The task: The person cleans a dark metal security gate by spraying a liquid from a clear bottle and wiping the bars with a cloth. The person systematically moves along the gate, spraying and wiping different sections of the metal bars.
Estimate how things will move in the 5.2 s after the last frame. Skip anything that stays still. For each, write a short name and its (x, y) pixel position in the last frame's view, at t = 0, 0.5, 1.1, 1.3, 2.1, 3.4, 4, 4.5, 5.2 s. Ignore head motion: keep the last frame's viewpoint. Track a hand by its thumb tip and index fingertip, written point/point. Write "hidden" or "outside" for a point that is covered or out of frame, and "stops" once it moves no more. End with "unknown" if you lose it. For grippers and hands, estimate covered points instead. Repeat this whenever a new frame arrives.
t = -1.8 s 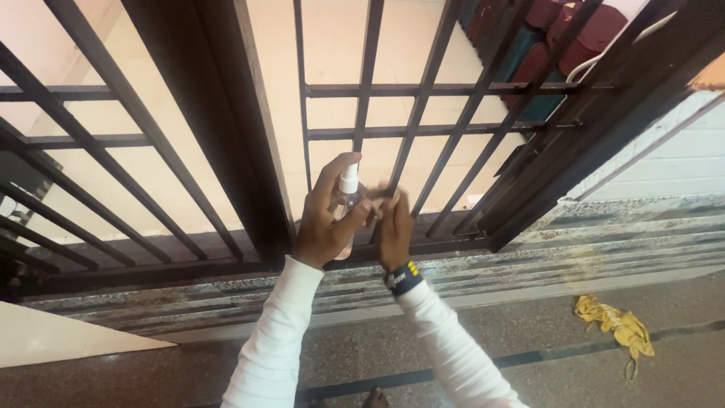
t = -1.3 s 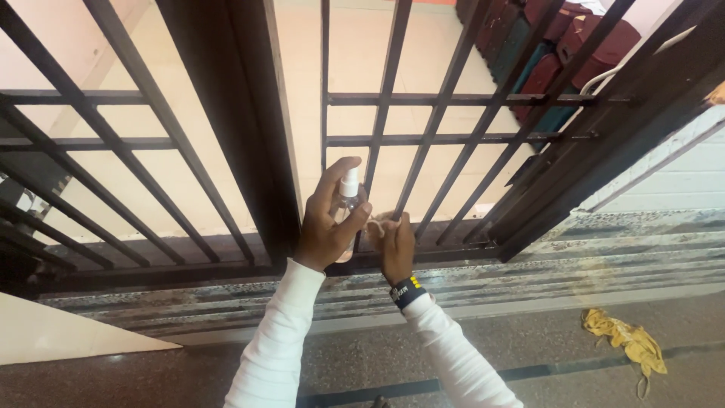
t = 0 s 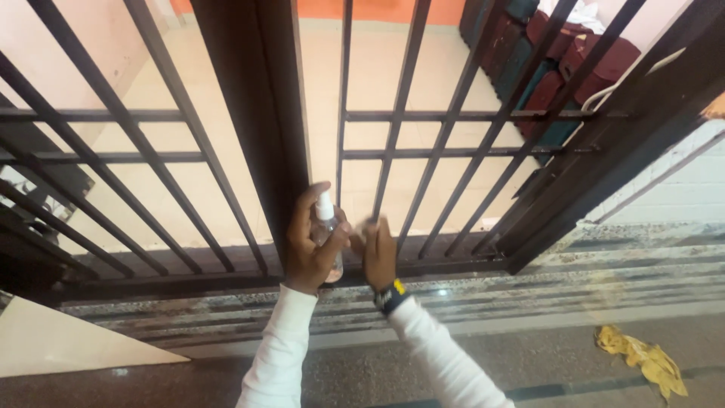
clear spray bottle: (328, 235) (325, 235) (315, 240) (306, 240) (311, 238) (300, 247) (300, 242) (301, 244) (308, 246)
small beige cloth: (367, 232) (370, 194) (349, 257) (338, 185) (338, 209) (337, 232) (339, 195) (341, 195) (399, 240)
left hand: (347, 227)/(329, 186) (342, 227)/(326, 186) (332, 233)/(313, 192) (323, 232)/(303, 192) (327, 231)/(307, 191) (319, 239)/(300, 201) (320, 233)/(303, 195) (321, 235)/(302, 197) (326, 237)/(306, 200)
right hand: (371, 221)/(365, 221) (388, 180)/(372, 182) (352, 257)/(362, 237) (342, 195)/(356, 167) (334, 209)/(339, 192) (329, 227)/(329, 231) (331, 186)/(335, 198) (341, 186)/(337, 186) (404, 251)/(414, 232)

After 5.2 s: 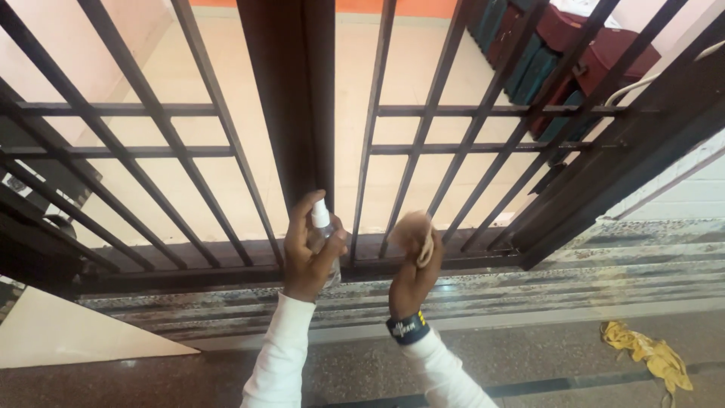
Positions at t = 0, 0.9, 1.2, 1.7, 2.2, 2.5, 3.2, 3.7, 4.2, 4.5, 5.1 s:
clear spray bottle: (324, 241) (335, 239) (339, 238) (337, 238) (340, 239) (344, 236) (371, 233) (391, 220) (398, 212) stops
small beige cloth: (415, 235) (380, 240) (391, 178) (392, 197) (394, 253) (435, 225) (411, 234) (418, 231) (433, 183) (415, 239) (413, 242)
left hand: (342, 233)/(322, 195) (354, 229)/(337, 188) (358, 228)/(341, 187) (357, 230)/(339, 189) (360, 231)/(344, 191) (363, 230)/(348, 189) (392, 228)/(376, 185) (412, 214)/(400, 168) (420, 205)/(403, 161) (420, 211)/(408, 167) (420, 211)/(406, 168)
right hand: (419, 246)/(429, 227) (390, 229)/(373, 235) (406, 171)/(389, 172) (380, 191)/(384, 193) (389, 252)/(388, 237) (427, 230)/(434, 210) (393, 230)/(404, 230) (401, 226)/(404, 229) (413, 179)/(422, 188) (401, 231)/(405, 224) (401, 232)/(400, 229)

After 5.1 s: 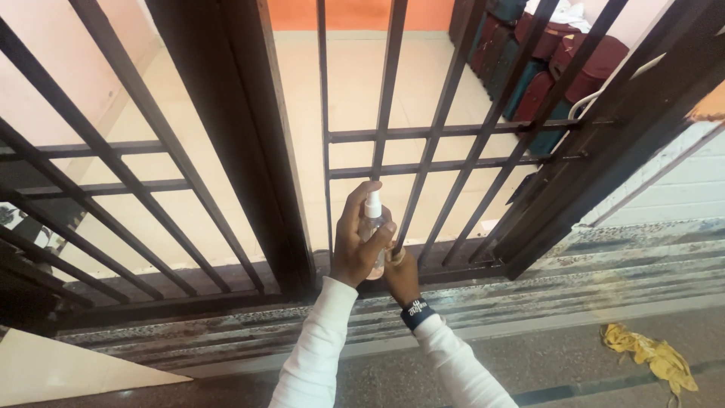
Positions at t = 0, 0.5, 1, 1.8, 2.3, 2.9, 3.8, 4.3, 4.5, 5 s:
clear spray bottle: (373, 233) (365, 234) (369, 234) (368, 233) (369, 233) (368, 234) (357, 233) (361, 235) (366, 236) (371, 254)
small beige cloth: (395, 256) (401, 215) (408, 191) (475, 230) (425, 221) (428, 206) (395, 256) (412, 236) (420, 240) (459, 148)
left hand: (394, 228)/(379, 185) (386, 228)/(371, 186) (389, 228)/(374, 187) (388, 225)/(372, 187) (387, 226)/(371, 188) (386, 225)/(369, 188) (376, 226)/(365, 191) (382, 227)/(367, 190) (384, 225)/(368, 192) (390, 241)/(371, 207)
right hand: (383, 247)/(382, 244) (381, 215)/(389, 214) (390, 194)/(397, 195) (463, 244)/(476, 225) (438, 214)/(422, 211) (447, 199)/(423, 197) (405, 249)/(404, 246) (419, 226)/(410, 224) (425, 252)/(430, 235) (415, 200)/(449, 155)

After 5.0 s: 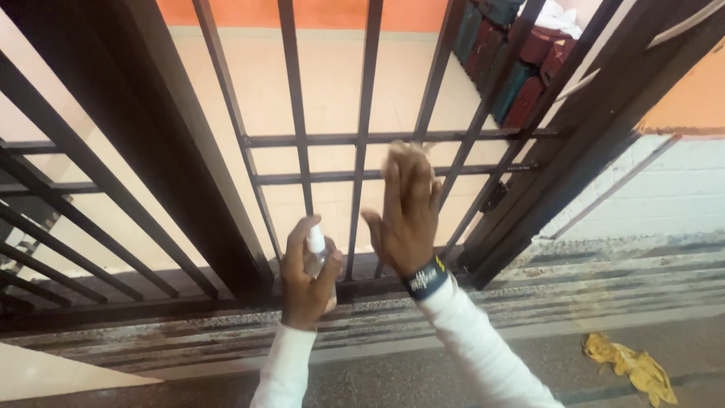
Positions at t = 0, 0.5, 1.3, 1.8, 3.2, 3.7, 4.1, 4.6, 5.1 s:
clear spray bottle: (318, 266) (335, 271) (343, 276) (357, 269) (368, 273) (369, 279) (368, 288) (376, 294) (369, 295)
small beige cloth: (407, 160) (409, 170) (447, 189) (444, 190) (512, 129) (498, 150) (460, 233) (439, 247) (457, 233)
left hand: (339, 254)/(321, 219) (356, 262)/(338, 222) (367, 267)/(346, 224) (382, 260)/(364, 219) (391, 265)/(377, 225) (391, 272)/(379, 231) (391, 282)/(375, 239) (399, 291)/(386, 247) (391, 289)/(376, 248)
right hand: (364, 212)/(396, 167) (359, 234)/(398, 175) (393, 242)/(454, 183) (392, 238)/(437, 184) (439, 199)/(495, 140) (434, 205)/(485, 151) (416, 250)/(453, 216) (414, 262)/(419, 242) (439, 233)/(430, 243)

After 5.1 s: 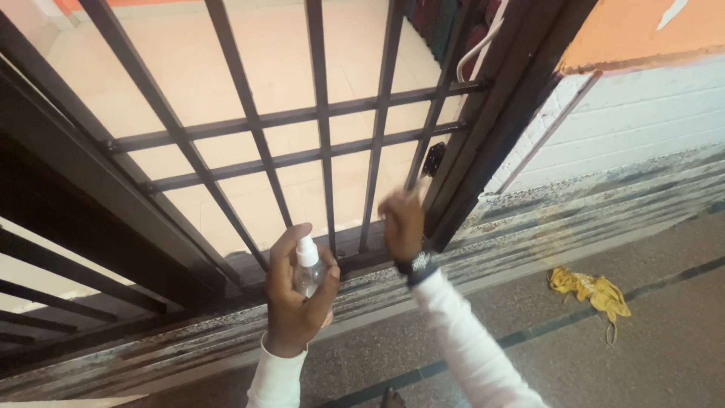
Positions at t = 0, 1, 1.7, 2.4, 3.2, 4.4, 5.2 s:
clear spray bottle: (310, 279) (291, 276) (297, 282) (321, 303) (298, 309) (321, 287) (281, 215)
small beige cloth: (408, 198) (420, 165) (423, 141) (353, 272) (335, 283) (334, 248) (337, 160)
left hand: (335, 269)/(312, 228) (311, 260)/(282, 222) (320, 270)/(296, 230) (350, 290)/(336, 270) (332, 299)/(319, 282) (348, 271)/(333, 255) (309, 197)/(288, 168)
right hand: (391, 200)/(383, 212) (387, 185)/(381, 182) (390, 160)/(385, 156) (353, 294)/(379, 235) (430, 275)/(482, 227) (343, 269)/(337, 230) (338, 179)/(343, 167)

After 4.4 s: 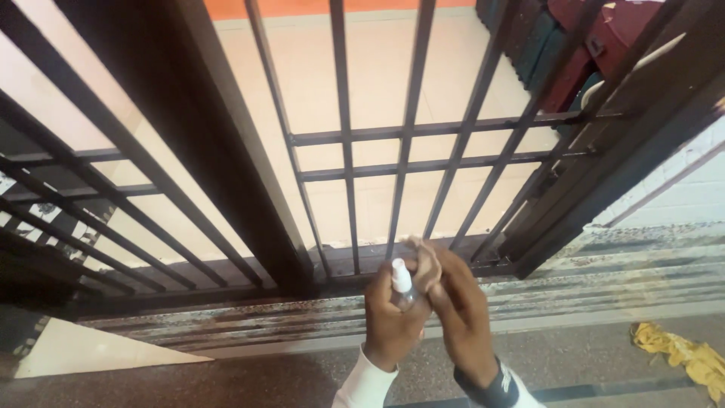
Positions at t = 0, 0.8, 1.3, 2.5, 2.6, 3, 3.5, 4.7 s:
clear spray bottle: (404, 298) (383, 224) (370, 221) (362, 224) (361, 225) (356, 223) (324, 222) (316, 220)
small beige cloth: (424, 263) (451, 179) (442, 166) (448, 119) (438, 133) (439, 133) (435, 125) (435, 155)
left hand: (432, 287)/(420, 269) (412, 210)/(397, 182) (398, 218)/(386, 170) (389, 220)/(375, 174) (388, 221)/(374, 174) (385, 217)/(375, 169) (358, 223)/(316, 172) (340, 212)/(324, 177)
right hand: (433, 285)/(431, 246) (445, 197)/(461, 188) (432, 176)/(437, 166) (440, 138)/(451, 126) (432, 149)/(443, 134) (438, 150)/(449, 139) (428, 139)/(442, 128) (415, 157)/(433, 149)

